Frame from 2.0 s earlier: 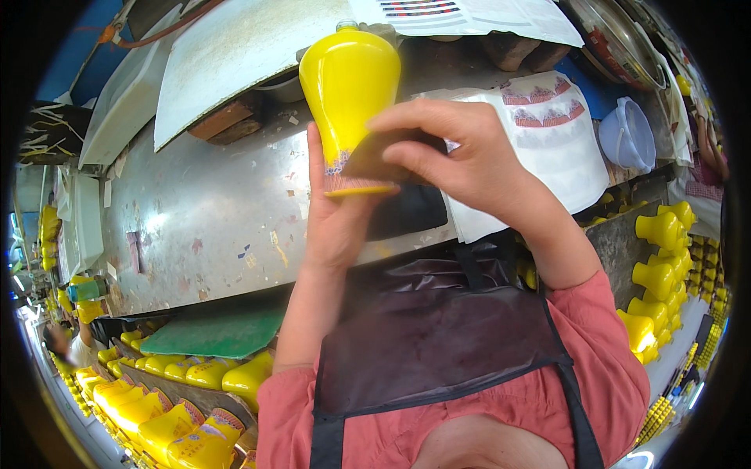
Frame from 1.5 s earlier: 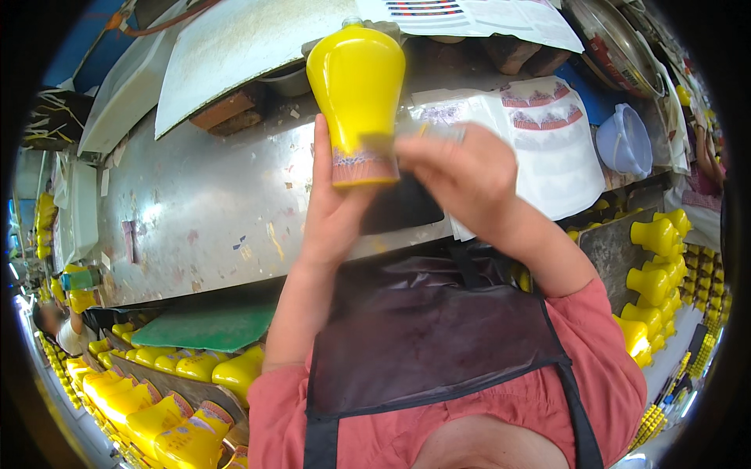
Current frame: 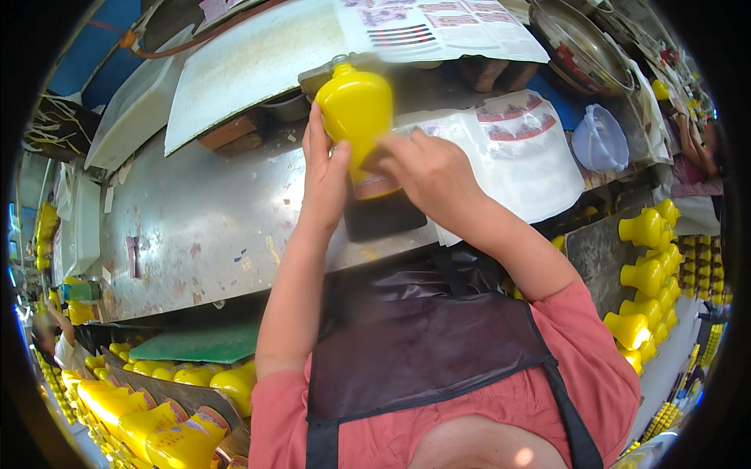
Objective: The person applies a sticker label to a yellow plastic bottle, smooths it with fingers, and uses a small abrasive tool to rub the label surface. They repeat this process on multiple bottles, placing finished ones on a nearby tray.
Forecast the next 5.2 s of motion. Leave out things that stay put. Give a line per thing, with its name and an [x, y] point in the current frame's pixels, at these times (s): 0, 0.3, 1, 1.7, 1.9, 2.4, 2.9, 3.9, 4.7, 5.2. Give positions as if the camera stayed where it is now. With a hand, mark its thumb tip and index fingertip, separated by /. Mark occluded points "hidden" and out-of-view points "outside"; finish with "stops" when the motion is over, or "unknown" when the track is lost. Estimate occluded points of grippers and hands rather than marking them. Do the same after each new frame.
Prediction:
flat brown scraper card: [378, 162] [410, 116] [447, 65] [460, 71] [487, 87] [480, 83] [489, 88] hidden [413, 159] [420, 155]
translucent decal label with characters: [460, 35] [460, 35] [460, 35] [455, 16] [472, 17] [480, 20] [488, 32] [346, 80] [348, 89] [347, 97]
left hand: [347, 143]/[317, 106] [350, 121]/[313, 100] [345, 142]/[319, 118] [346, 146]/[308, 117] [343, 145]/[308, 117] [344, 140]/[308, 114] [345, 141]/[305, 113] [340, 112]/[307, 96] [365, 140]/[314, 109] [366, 150]/[310, 112]
right hand: [390, 167]/[379, 146] [384, 177]/[374, 157] [443, 36]/[440, 33] [457, 44]/[454, 43] [480, 51]/[472, 49] [481, 52]/[474, 49] [489, 64]/[485, 50] [389, 162]/[375, 131] [373, 125]/[352, 96] [373, 110]/[356, 75]

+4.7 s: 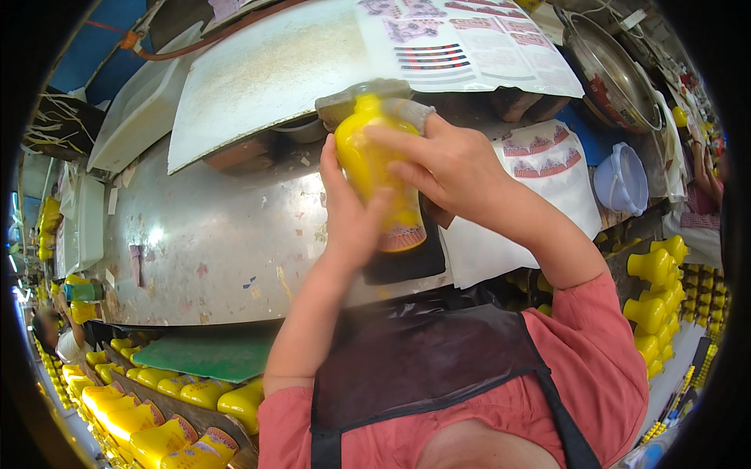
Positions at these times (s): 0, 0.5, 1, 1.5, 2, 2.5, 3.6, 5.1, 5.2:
flat brown scraper card: [439, 211] [446, 207] [455, 239] [434, 243] [441, 245] [451, 239] [449, 223] [444, 233] [444, 233]
left hand: [387, 181]/[331, 136] [388, 192]/[326, 139] [362, 195]/[330, 150] [376, 192]/[330, 150] [372, 188]/[331, 150] [352, 184]/[332, 149] [337, 157]/[315, 117] [374, 184]/[327, 137] [375, 184]/[327, 137]
right hand: [398, 167]/[377, 133] [399, 151]/[381, 107] [415, 195]/[423, 124] [400, 195]/[422, 120] [404, 189]/[421, 128] [417, 177]/[421, 129] [412, 156]/[423, 97] [406, 179]/[415, 112] [406, 180]/[415, 112]

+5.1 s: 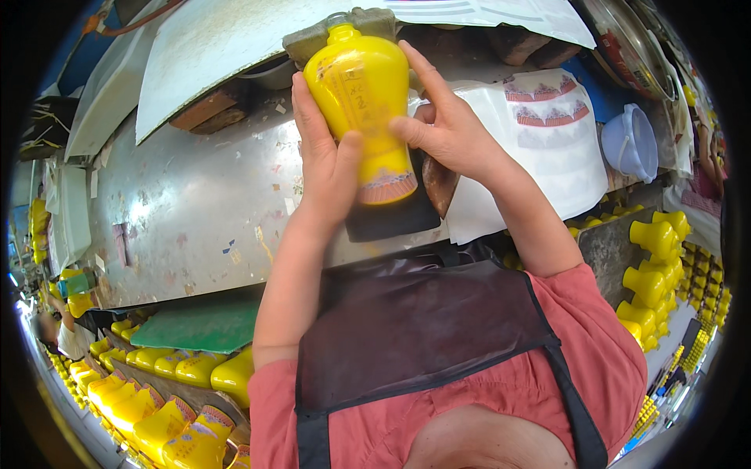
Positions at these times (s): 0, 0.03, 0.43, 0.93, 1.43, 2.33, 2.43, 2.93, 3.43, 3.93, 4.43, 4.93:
flat brown scraper card: [439, 183] [439, 183] [438, 183] [448, 172] [446, 179] [457, 163] [463, 156] [450, 135] [422, 113] [426, 146] [441, 137] [432, 55]
left hand: [354, 127]/[300, 79] [355, 128]/[300, 79] [359, 128]/[298, 77] [355, 128]/[296, 79] [350, 128]/[293, 80] [307, 122]/[288, 73] [301, 119]/[296, 70] [378, 127]/[303, 68] [389, 127]/[310, 68] [374, 123]/[340, 65] [378, 124]/[332, 62] [376, 121]/[315, 57]
right hand: [393, 121]/[403, 46] [393, 122]/[402, 46] [391, 125]/[401, 45] [404, 102]/[400, 54] [397, 120]/[399, 61] [423, 86]/[406, 65] [433, 72]/[412, 66] [410, 44]/[397, 27] [360, 52]/[378, 38] [377, 101]/[352, 65] [381, 100]/[354, 57] [435, 21]/[416, 19]

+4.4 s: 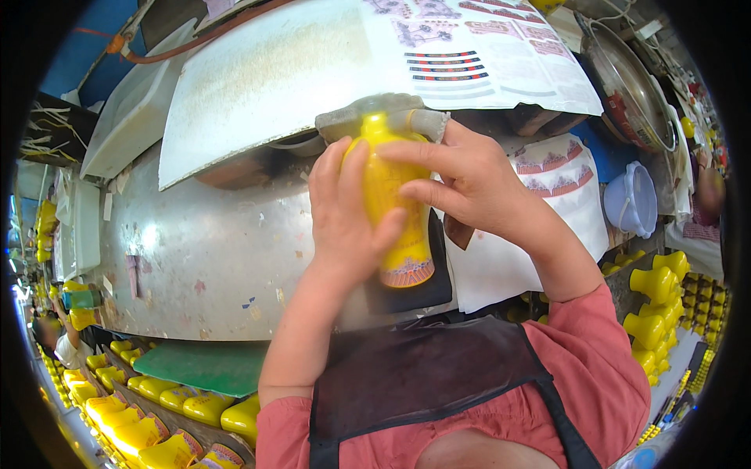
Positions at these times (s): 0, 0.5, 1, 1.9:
flat brown scraper card: [459, 229] [455, 146] [401, 283] [437, 236]
left hand: [400, 208]/[361, 147] [399, 205]/[346, 141] [375, 216]/[331, 166] [382, 163]/[358, 133]
right hand: [406, 190]/[384, 146] [461, 112]/[443, 108] [425, 281]/[419, 285] [414, 175]/[402, 146]

